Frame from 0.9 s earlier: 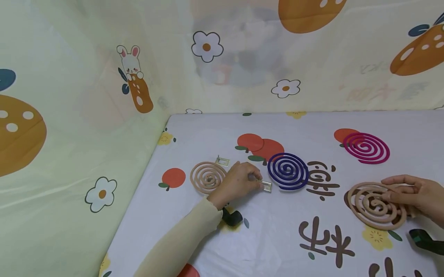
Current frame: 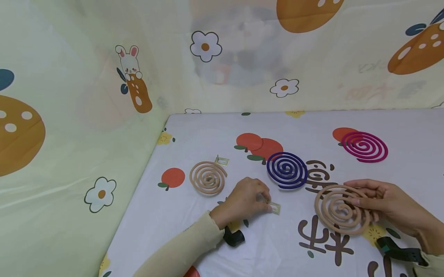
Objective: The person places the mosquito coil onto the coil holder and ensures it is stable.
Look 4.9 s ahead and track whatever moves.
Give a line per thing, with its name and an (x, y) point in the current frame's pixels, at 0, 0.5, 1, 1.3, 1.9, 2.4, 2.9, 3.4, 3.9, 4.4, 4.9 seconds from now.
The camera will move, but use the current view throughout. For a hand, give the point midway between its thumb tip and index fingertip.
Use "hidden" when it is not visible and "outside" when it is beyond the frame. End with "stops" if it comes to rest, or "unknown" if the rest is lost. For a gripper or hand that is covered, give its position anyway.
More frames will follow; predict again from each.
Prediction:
beige spiral mosquito coil: (343, 209) (324, 210) (310, 213) (304, 215) (294, 214) (293, 216) (291, 213) (291, 213) (288, 214) stops
small metal coil holder: (273, 208) (280, 215) (282, 217) (282, 218) (289, 217) (291, 220) hidden hidden hidden hidden hidden
left hand: (276, 203) (282, 212) (282, 215) (278, 218) (282, 226) (283, 228) unknown
right hand: (353, 190) (334, 191) (319, 193) (311, 194) (302, 194) (299, 198) (298, 195) (298, 196) (295, 199) stops

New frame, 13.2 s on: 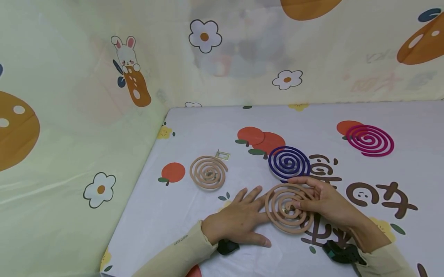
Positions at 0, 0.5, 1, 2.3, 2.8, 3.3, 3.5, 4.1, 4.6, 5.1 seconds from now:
right hand: (295, 190) (295, 190) (295, 190) (295, 190) (293, 191) (292, 192) (291, 192) (291, 192) (296, 191) (302, 197)

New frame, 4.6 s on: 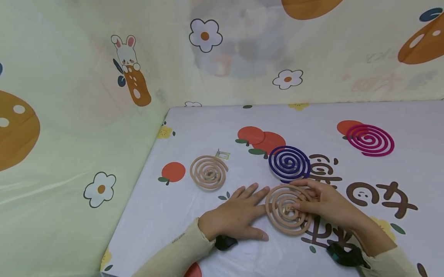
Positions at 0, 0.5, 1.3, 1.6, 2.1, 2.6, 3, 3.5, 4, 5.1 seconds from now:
beige spiral mosquito coil: (289, 209) (289, 209) (286, 210) (281, 210) (270, 211) (255, 211) (245, 210) (231, 211) (219, 210) (202, 212)
small metal coil holder: (290, 213) (290, 213) (288, 213) (284, 213) (272, 213) (258, 214) (248, 213) (234, 214) (223, 212) (205, 215)
left hand: (278, 216) (274, 205) (275, 205) (271, 205) (261, 208) (249, 209) (238, 209) (224, 210) (213, 208) (196, 210)
right hand: (296, 191) (302, 197) (300, 207) (296, 207) (286, 206) (272, 204) (262, 202) (248, 203) (236, 202) (219, 205)

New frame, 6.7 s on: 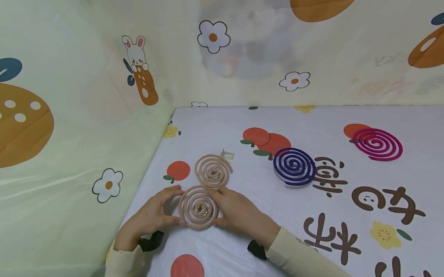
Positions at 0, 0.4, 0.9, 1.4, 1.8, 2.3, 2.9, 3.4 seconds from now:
left hand: (193, 206) (193, 208) (193, 205) (192, 185) (197, 173) (208, 153) (223, 142) (228, 147)
right hand: (218, 203) (219, 206) (219, 205) (230, 203) (244, 198) (274, 178) (336, 140) (379, 133)

